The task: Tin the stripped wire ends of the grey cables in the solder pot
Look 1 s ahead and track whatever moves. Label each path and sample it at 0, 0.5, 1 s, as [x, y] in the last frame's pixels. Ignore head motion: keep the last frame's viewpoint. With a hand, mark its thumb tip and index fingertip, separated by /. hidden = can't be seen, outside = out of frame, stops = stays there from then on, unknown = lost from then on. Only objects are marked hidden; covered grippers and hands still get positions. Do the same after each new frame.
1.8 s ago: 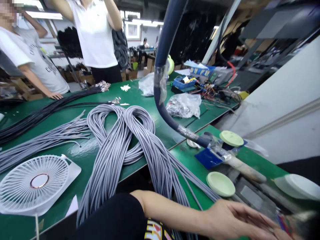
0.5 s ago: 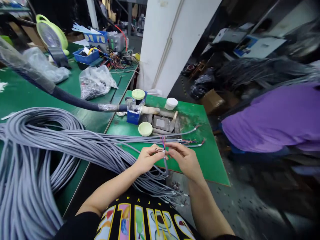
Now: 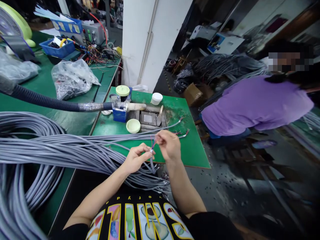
grey cable with stripped coloured wire ends: [151, 159] [149, 165] [142, 169]
left hand: [152, 154]/[154, 156] [150, 159]/[150, 163] [141, 161]/[143, 162]
right hand: [162, 132]/[160, 137] [147, 144]/[147, 151] [144, 146]/[142, 148]

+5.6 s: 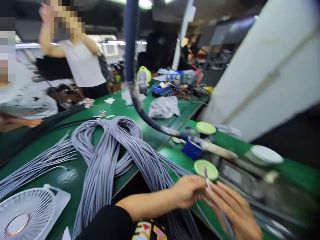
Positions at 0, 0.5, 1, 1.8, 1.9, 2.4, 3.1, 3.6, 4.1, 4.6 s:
grey cable with stripped coloured wire ends: [215, 198] [270, 213] [239, 197] [237, 197] [250, 198] [260, 192] [254, 187] [243, 233] outside outside
left hand: [208, 180]/[210, 191] [199, 183]/[200, 183] [192, 180]/[194, 181] [192, 180]/[195, 180] [192, 180]/[195, 179] [191, 181]/[195, 175] [192, 181]/[195, 176] [227, 208]/[233, 216] outside [239, 234]/[237, 231]

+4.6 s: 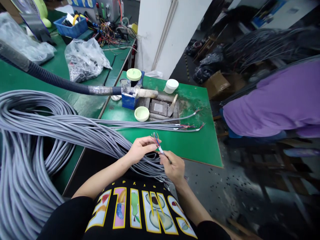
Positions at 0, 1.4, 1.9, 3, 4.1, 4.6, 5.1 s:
grey cable with stripped coloured wire ends: [163, 154] [160, 153] [160, 153] [161, 151] [159, 153] [158, 152] [156, 151]
left hand: [158, 146]/[158, 144] [155, 140]/[150, 141] [156, 140]/[151, 141] [155, 138]/[155, 141] [155, 142]/[152, 141] [153, 140]/[152, 139] [151, 139]/[150, 138]
right hand: [162, 155]/[157, 154] [158, 154]/[154, 154] [159, 153]/[154, 155] [161, 152]/[156, 154] [158, 154]/[153, 156] [157, 151]/[153, 157] [155, 151]/[152, 158]

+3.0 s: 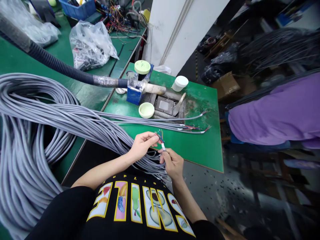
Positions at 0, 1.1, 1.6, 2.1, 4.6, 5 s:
grey cable with stripped coloured wire ends: [165, 151] [162, 153] [161, 151] [159, 150] [147, 106] [147, 108]
left hand: [160, 137]/[159, 140] [159, 141]/[156, 139] [157, 139]/[156, 138] [155, 137]/[154, 137] [142, 131]/[141, 128] [143, 132]/[141, 128]
right hand: [164, 151]/[158, 153] [161, 153]/[155, 155] [160, 151]/[155, 155] [158, 150]/[154, 156] [143, 109]/[145, 112] [144, 109]/[146, 111]

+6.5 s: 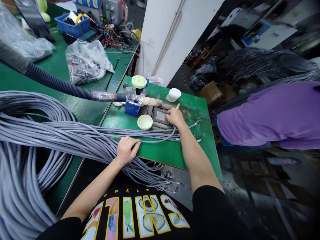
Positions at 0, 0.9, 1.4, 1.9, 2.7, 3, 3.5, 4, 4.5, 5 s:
grey cable with stripped coloured wire ends: [171, 135] hidden hidden [159, 170] [162, 161] [159, 165] [160, 167] [166, 168] [174, 164] [166, 147]
left hand: [139, 143]/[140, 142] [148, 142]/[145, 138] [153, 160]/[147, 153] [160, 169]/[155, 166] [156, 154]/[151, 154] [155, 158]/[154, 154] [157, 161]/[152, 159] [159, 160]/[155, 156] [164, 155]/[158, 154] [141, 142]/[141, 144]

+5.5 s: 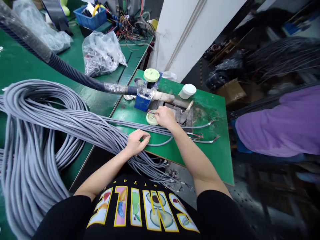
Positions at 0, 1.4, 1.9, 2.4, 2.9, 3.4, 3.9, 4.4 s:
grey cable with stripped coloured wire ends: [168, 141] [178, 134] [183, 134] [190, 156] [186, 150] [174, 148] [178, 160] [176, 161]
left hand: [149, 137]/[150, 139] [149, 137]/[150, 138] [149, 136]/[150, 137] [170, 143]/[170, 133] [175, 139]/[170, 139] [176, 147]/[180, 147] [180, 158]/[181, 158] [179, 162]/[181, 162]
right hand: [154, 114]/[153, 116] [178, 113]/[178, 116] [183, 112]/[185, 117] [187, 133]/[186, 139] [179, 151]/[176, 148] [174, 153]/[170, 155] [177, 141]/[175, 146] [212, 136]/[205, 146]

